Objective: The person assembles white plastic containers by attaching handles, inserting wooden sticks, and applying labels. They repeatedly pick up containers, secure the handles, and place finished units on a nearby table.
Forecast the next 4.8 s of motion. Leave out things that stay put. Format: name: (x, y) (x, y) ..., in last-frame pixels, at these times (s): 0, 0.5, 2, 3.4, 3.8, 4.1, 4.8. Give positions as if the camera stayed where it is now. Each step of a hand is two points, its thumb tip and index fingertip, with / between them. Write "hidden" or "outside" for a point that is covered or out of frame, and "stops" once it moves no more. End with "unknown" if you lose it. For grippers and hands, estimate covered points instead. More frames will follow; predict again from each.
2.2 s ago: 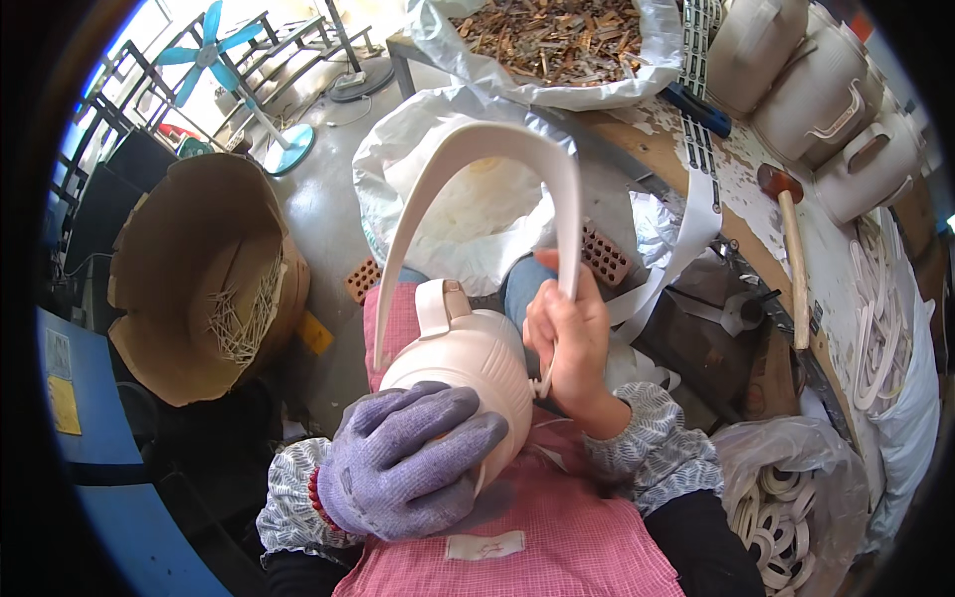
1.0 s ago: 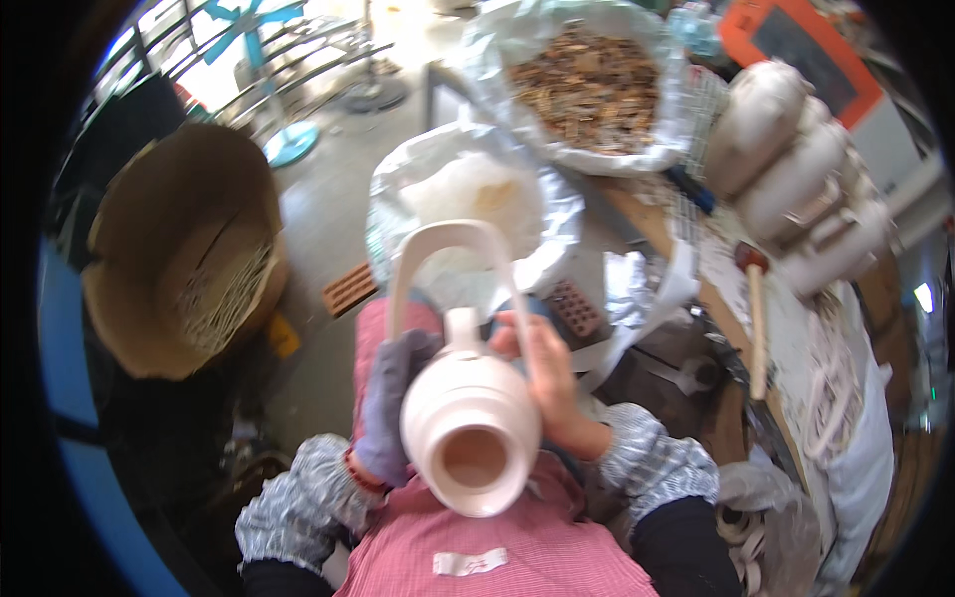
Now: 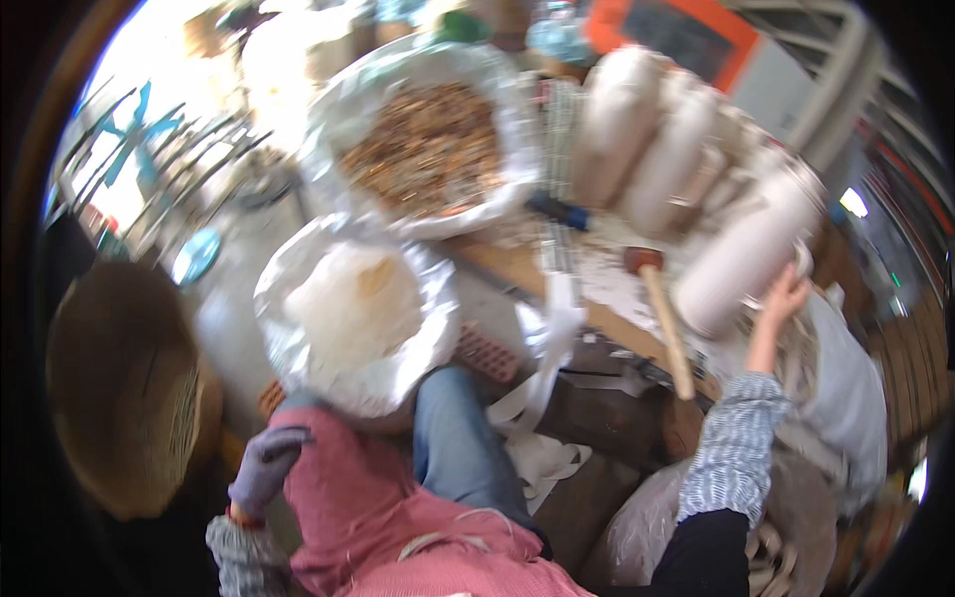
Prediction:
white plastic jug body: (746, 251) hidden (745, 226) stops
white plastic jug body: hidden outside (206, 451) (351, 382) (376, 376) (376, 384) (370, 356)
translucent sealing ring: hidden hidden hidden (481, 320) (445, 342) hidden hidden
left hand: (300, 454)/(309, 445) outside (125, 468)/(103, 376) (375, 405)/(362, 365) (455, 391)/(431, 303) (459, 420)/(446, 340) (330, 366)/(307, 338)
right hand: (796, 268)/(794, 273) (643, 214)/(647, 201) (306, 486)/(309, 463) (494, 315)/(468, 298) (461, 364)/(445, 349) (452, 400)/(441, 390) (600, 285)/(595, 271)

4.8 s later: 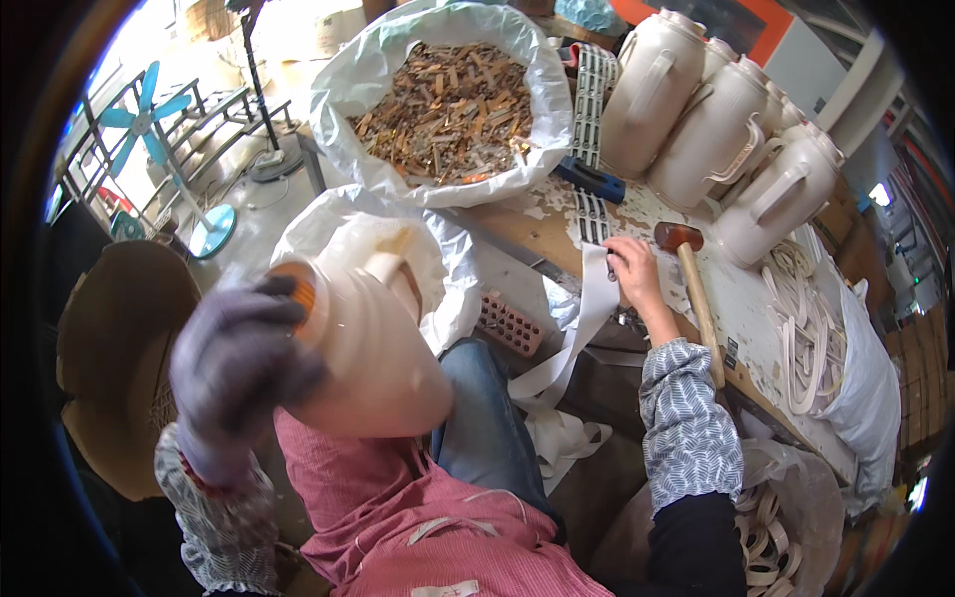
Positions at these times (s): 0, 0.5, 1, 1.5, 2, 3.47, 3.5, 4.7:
white plastic jug body: (363, 351) (360, 432) (352, 437) (357, 434) (352, 465) (411, 510) (412, 509) (360, 482)
left hand: (319, 363)/(291, 335) (306, 360)/(285, 309) (311, 383)/(303, 345) (330, 415)/(307, 336) (297, 407)/(271, 374) (370, 463)/(372, 427) (370, 464)/(374, 431) (350, 499)/(324, 444)
right hand: (612, 258)/(607, 244) (542, 325)/(545, 320) (346, 404)/(350, 402) (354, 398)/(364, 375) (345, 427)/(336, 411) (396, 441)/(392, 432) (399, 445)/(397, 436) (394, 408)/(391, 405)

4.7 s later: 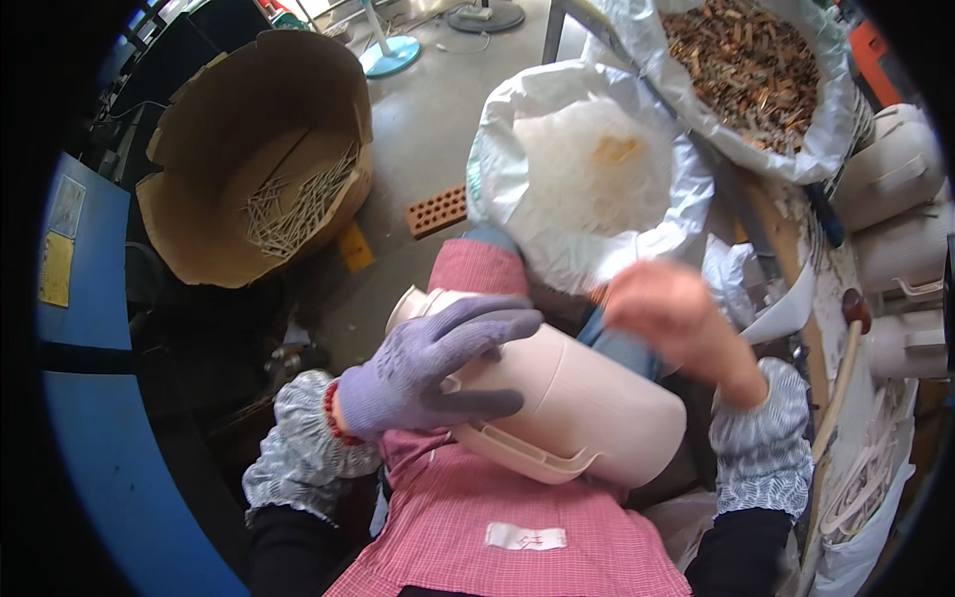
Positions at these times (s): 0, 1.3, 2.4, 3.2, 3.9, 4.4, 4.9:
white plastic jug body: (549, 391) (564, 384) (756, 335) (706, 346) (586, 257) (565, 281) (566, 275)
copper-coloured handle trim strip: hidden hidden (776, 253) (738, 250) (513, 149) (516, 183) (530, 105)
wooden-handled mallet: (843, 373) (843, 373) (822, 304) (846, 337) stops
white plastic screw-on base ring: hidden hidden hidden (704, 581) (776, 265) (750, 330) (702, 277)
left hand: (513, 402)/(533, 328) (499, 444)/(529, 400) (712, 186)/(707, 182) (650, 203)/(667, 191) (373, 247)/(389, 243) (410, 267)/(414, 239) (294, 262)/(276, 176)
right hand: (613, 320)/(615, 317) (534, 457)/(543, 415) (809, 289)/(814, 282) (695, 577)/(715, 577) (755, 337)/(778, 282) (674, 412)/(736, 373) (714, 286)/(711, 259)

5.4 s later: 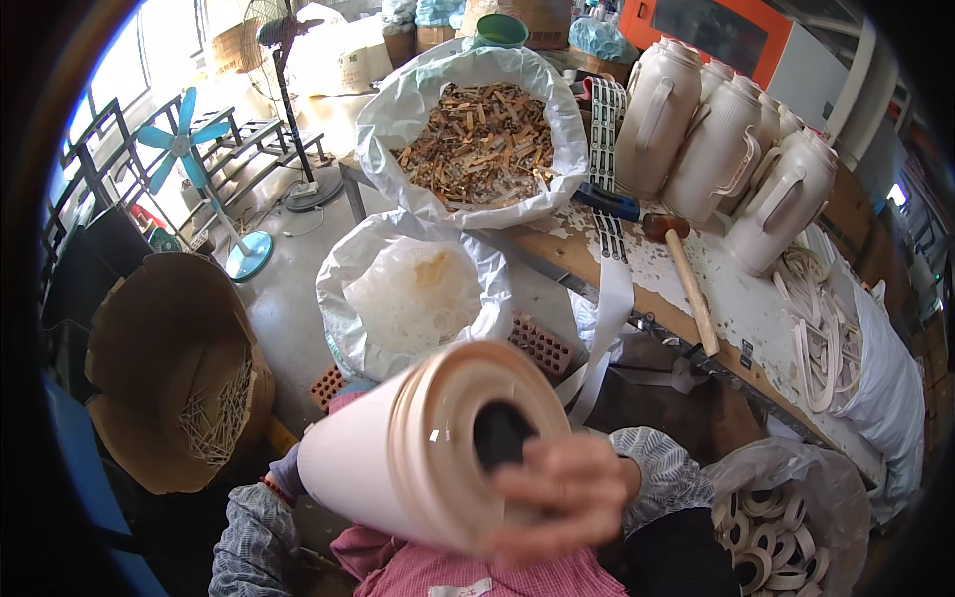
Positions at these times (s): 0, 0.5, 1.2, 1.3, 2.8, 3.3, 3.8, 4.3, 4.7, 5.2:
white plastic jug body: (400, 455) (384, 370) (376, 456) (377, 397) (470, 479) (430, 483) (432, 492) (437, 489) (365, 460) (802, 225)
copper-coloured handle trim strip: (318, 303) (323, 314) (331, 342) (333, 348) hidden hidden hidden hidden hidden hidden
white plastic screw-on base ring: (489, 436) (510, 318) (445, 425) (471, 344) hidden hidden hidden hidden hidden (715, 294)
white U-shaped carry handle: hidden hidden hidden hidden (559, 251) (414, 366) (395, 358) (397, 338) (192, 382) (771, 179)
left hand: (310, 407)/(335, 409) (249, 409)/(260, 396) (286, 427)/(308, 423) (268, 419)/(281, 406) (443, 383)/(457, 383) (384, 479)/(378, 483) (392, 473)/(393, 472) (379, 443)/(393, 424) (258, 403)/(271, 377) (383, 430)/(399, 404)
right hand: (491, 555)/(482, 533) (511, 351)/(512, 320) (451, 492)/(444, 469) (473, 417)/(478, 373) (533, 415)/(529, 381) (479, 456)/(466, 450) (472, 439)/(458, 429) (493, 407)/(462, 408) (385, 377)/(369, 368) (829, 263)/(826, 260)

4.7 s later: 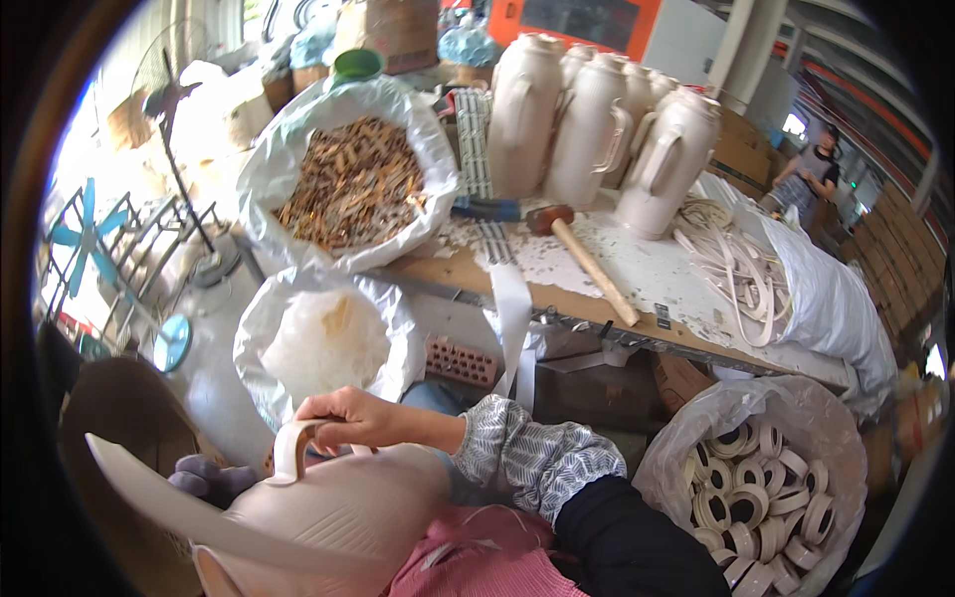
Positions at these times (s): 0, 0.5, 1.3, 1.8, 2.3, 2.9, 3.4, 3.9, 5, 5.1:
white plastic jug body: (321, 522) (684, 187) (655, 180) (641, 176) stops
white U-shaped carry handle: (149, 485) (644, 152) hidden hidden hidden hidden hidden hidden hidden hidden
left hand: (209, 492)/(212, 464) (329, 490)/(335, 462) outside (343, 567)/(320, 558) (332, 565)/(320, 558) (289, 592)/(294, 588) unknown
right hand: (311, 440)/(296, 435) (722, 214)/(719, 212) (403, 379)/(393, 373) (287, 469)/(284, 466) (286, 506)/(284, 505) (285, 501)/(283, 500) (283, 477)/(280, 479) (290, 549)/(276, 546) (293, 585)/(286, 583) (290, 587)/(285, 586)

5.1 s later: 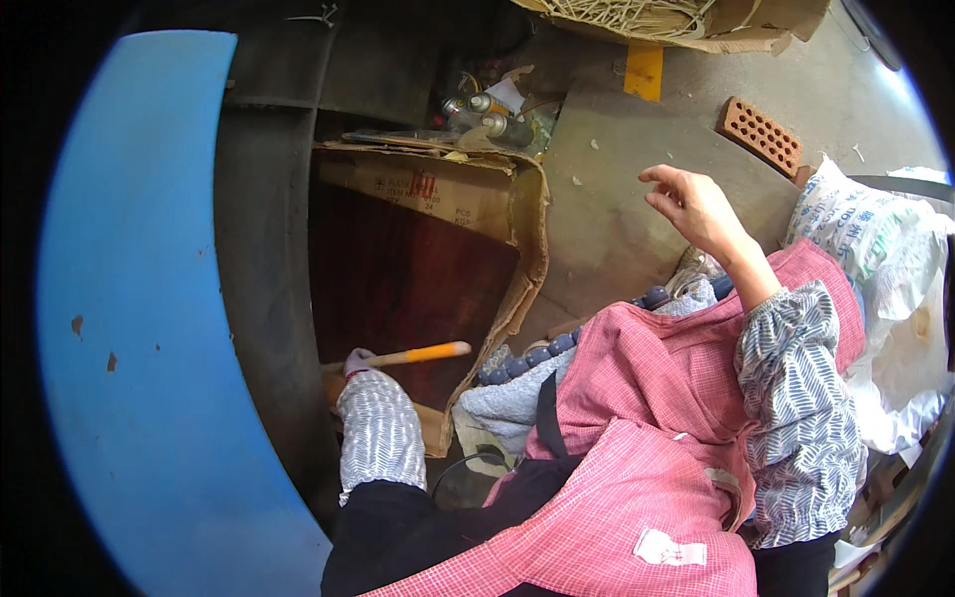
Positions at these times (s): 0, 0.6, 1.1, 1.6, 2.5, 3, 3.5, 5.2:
long wooden pole with orange grip: (391, 358) (458, 212) (502, 188) (504, 190) hidden hidden hidden hidden
white plastic jug body: hidden (369, 202) (462, 213) (455, 213) (662, 421) hidden hidden hidden
left hand: (362, 355)/(367, 356) (415, 175)/(419, 188) (512, 231)/(495, 200) (541, 216)/(505, 182) outside unknown
right hand: (650, 197)/(645, 178) (631, 233)/(639, 205) (647, 244)/(646, 222) (619, 227)/(621, 206) (753, 259)/(719, 239) unknown

